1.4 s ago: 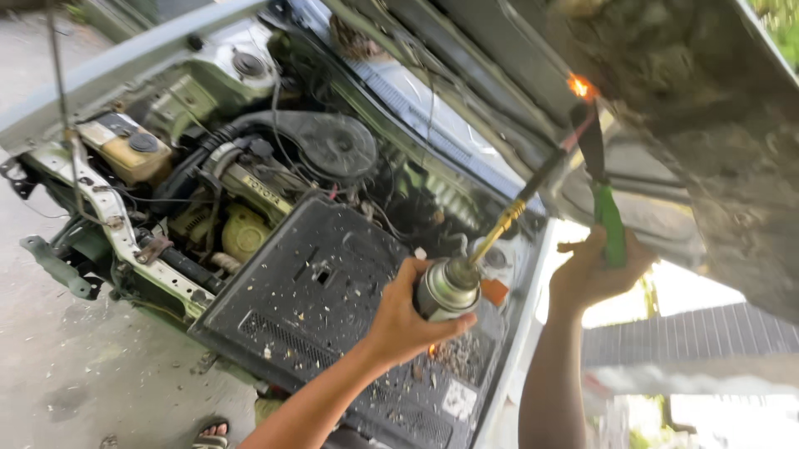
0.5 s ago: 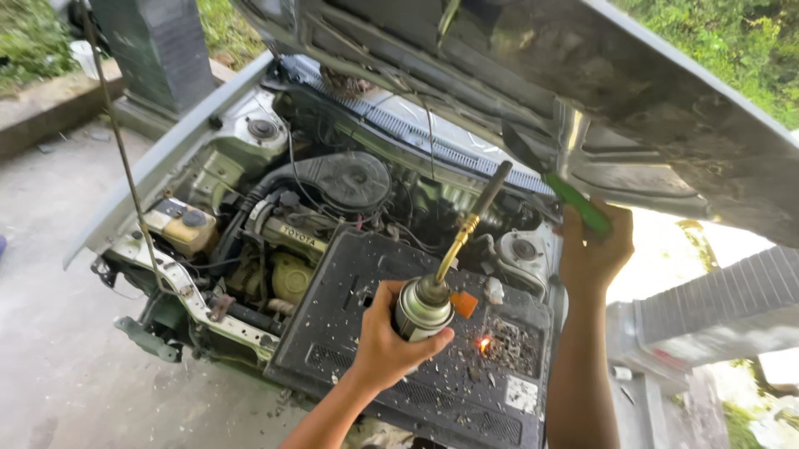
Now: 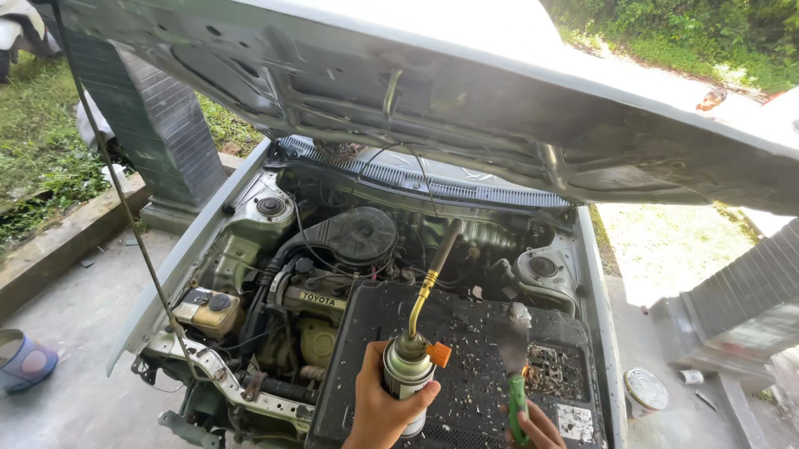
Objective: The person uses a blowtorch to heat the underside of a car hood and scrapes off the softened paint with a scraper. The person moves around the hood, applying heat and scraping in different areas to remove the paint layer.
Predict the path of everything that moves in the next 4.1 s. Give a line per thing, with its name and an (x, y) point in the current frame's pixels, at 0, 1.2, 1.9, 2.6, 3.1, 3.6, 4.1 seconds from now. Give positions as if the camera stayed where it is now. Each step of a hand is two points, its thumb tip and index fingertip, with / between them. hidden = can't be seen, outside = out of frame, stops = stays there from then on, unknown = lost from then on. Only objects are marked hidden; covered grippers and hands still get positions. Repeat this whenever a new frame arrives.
gas canister blowtorch: (409, 349) (449, 324) (452, 328) (459, 325) (458, 320) (445, 354) (365, 392)
green-handled paint scraper: (516, 377) (559, 192) (577, 198) (546, 176) (567, 184) (525, 174) (557, 187)
left hand: (436, 383)/(407, 356) (479, 355)/(444, 330) (480, 361)/(444, 329) (486, 359)/(448, 327) (488, 360)/(449, 326) (474, 389)/(439, 350) (403, 421)/(366, 396)
right hand: (519, 411)/(506, 399) (570, 216)/(582, 210) (580, 217)/(592, 212) (555, 201)/(570, 195) (568, 211)/(586, 209) (538, 202)/(553, 189) (560, 210)/(574, 201)

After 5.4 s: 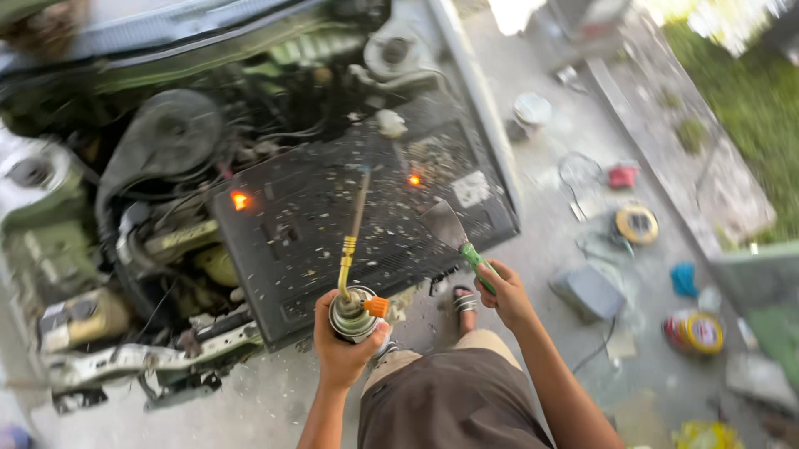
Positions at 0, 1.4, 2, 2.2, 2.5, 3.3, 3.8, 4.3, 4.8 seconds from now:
gas canister blowtorch: (348, 307) (598, 188) (584, 73) (592, 51) (602, 23) (553, 5) outside outside outside
green-handled paint scraper: (467, 251) (674, 113) (619, 18) outside outside outside outside outside outside
left hand: (384, 326)/(351, 300) (636, 193)/(602, 181) (618, 74)/(582, 70) (625, 46)/(583, 49) (635, 18)/(594, 24) (591, 7)/(552, 9) outside outside outside
right hand: (481, 267)/(485, 279) (703, 136)/(686, 139) (648, 30)/(628, 39) outside/(612, 4) outside outside outside outside outside

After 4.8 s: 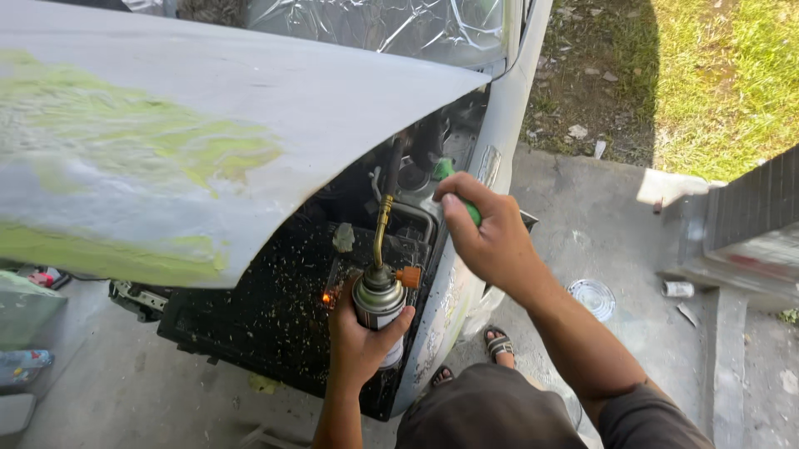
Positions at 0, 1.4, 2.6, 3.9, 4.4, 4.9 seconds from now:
gas canister blowtorch: (378, 281) (392, 262) (437, 251) (497, 248) (512, 220) (511, 221)
green-handled paint scraper: (441, 167) (467, 178) (484, 191) (498, 172) (483, 136) (471, 115)
left hand: (408, 304)/(384, 279) (425, 294)/(398, 274) (476, 267)/(437, 254) (534, 245)/(498, 249) (550, 218)/(504, 226) (550, 222)/(504, 226)
right hand: (451, 197)/(439, 207) (482, 207)/(465, 214) (522, 211)/(499, 184) (518, 175)/(510, 181) (501, 139)/(491, 142) (485, 122)/(474, 115)

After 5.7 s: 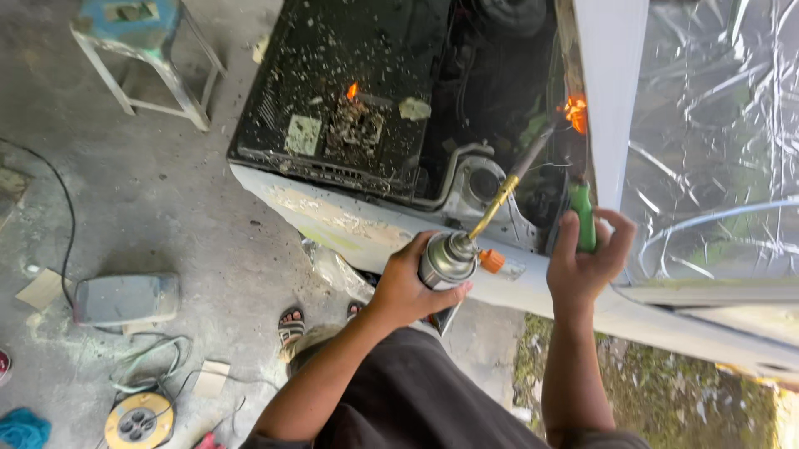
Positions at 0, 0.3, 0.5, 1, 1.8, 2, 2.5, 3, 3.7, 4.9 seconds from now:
gas canister blowtorch: (459, 247) (456, 244) (448, 243) (426, 234) (435, 221) (440, 220) (433, 219) (442, 223) (425, 214) (433, 213)
green-handled paint scraper: (579, 187) (581, 189) (581, 202) (565, 173) (574, 194) (573, 189) (570, 183) (570, 191) (565, 183) (547, 161)
left hand: (467, 284)/(452, 238) (462, 284)/(447, 238) (452, 286)/(440, 238) (428, 287)/(420, 230) (447, 270)/(432, 220) (451, 269)/(435, 219) (446, 273)/(431, 226) (451, 272)/(435, 222) (435, 265)/(418, 211) (437, 266)/(423, 209)
right hand: (567, 217)/(593, 213) (567, 221)/(589, 219) (570, 229)/(588, 227) (561, 211)/(577, 211) (566, 220)/(583, 219) (564, 219)/(579, 219) (560, 217)/(575, 217) (563, 220)/(577, 218) (561, 210)/(574, 212) (551, 195)/(562, 195)

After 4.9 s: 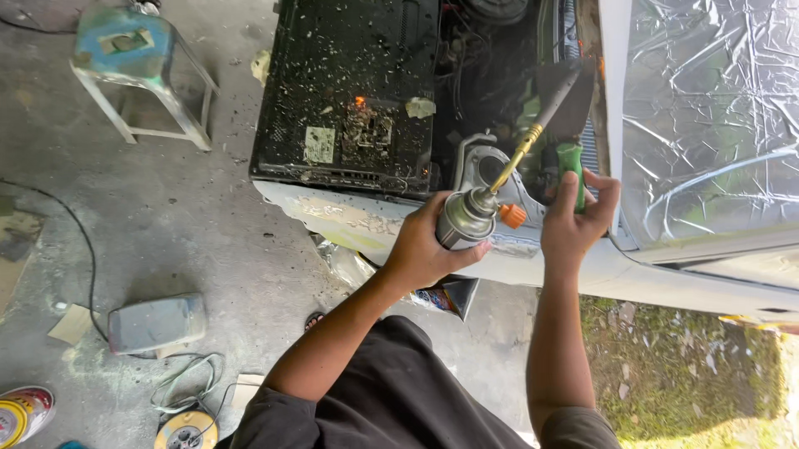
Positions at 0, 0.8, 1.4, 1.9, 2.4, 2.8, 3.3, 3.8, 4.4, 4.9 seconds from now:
gas canister blowtorch: (479, 203) (481, 214) (492, 228) (503, 240) (506, 234) (508, 237) (511, 230) (504, 231) (493, 231) (492, 229)
green-handled paint scraper: (569, 147) (575, 141) (580, 185) (588, 197) (588, 190) (588, 194) (585, 192) (587, 187) (585, 186) (580, 176)
left hand: (489, 249)/(468, 201) (488, 256)/(470, 212) (500, 265)/(483, 226) (509, 271)/(494, 233) (511, 272)/(494, 234) (514, 271)/(498, 232) (515, 266)/(500, 224) (511, 269)/(495, 226) (500, 268)/(482, 226) (499, 266)/(482, 224)
right hand: (576, 177)/(585, 176) (578, 175)/(588, 172) (581, 203)/(590, 201) (590, 217)/(599, 216) (592, 218)/(596, 217) (593, 214)/(597, 213) (589, 213)/(593, 212) (592, 210)/(598, 210) (581, 199)/(594, 202) (580, 199)/(591, 201)

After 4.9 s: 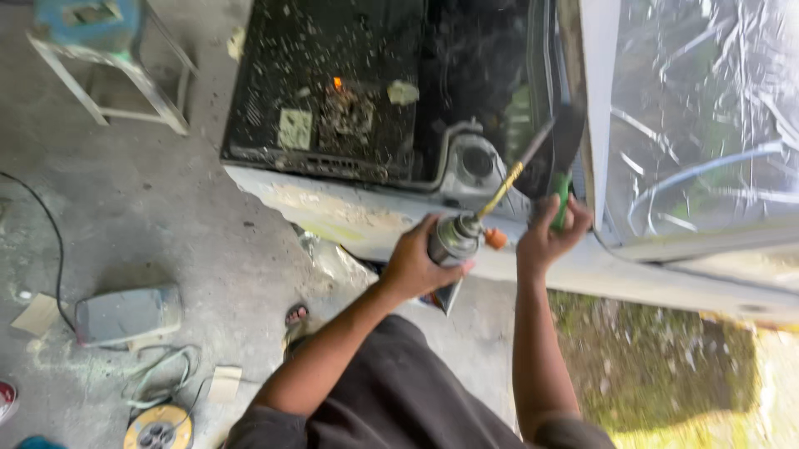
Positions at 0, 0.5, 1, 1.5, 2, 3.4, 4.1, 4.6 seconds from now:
gas canister blowtorch: (466, 228) (454, 211) (428, 186) (394, 165) (405, 168) (412, 171) (415, 175) (409, 152)
green-handled paint scraper: (561, 176) (563, 151) (554, 158) (557, 146) (552, 162) (540, 115) (549, 137) (547, 117)
left hand: (471, 267)/(456, 222) (465, 251)/(446, 206) (431, 227)/(423, 175) (389, 209)/(394, 159) (399, 211)/(404, 160) (413, 227)/(402, 170) (405, 218)/(401, 164) (398, 204)/(398, 154)
right hand: (559, 199)/(571, 202) (559, 177)/(575, 178) (549, 177)/(561, 182) (548, 172)/(559, 180) (549, 179)/(559, 184) (547, 149)/(554, 149) (555, 167)/(556, 179) (553, 154)/(554, 168)

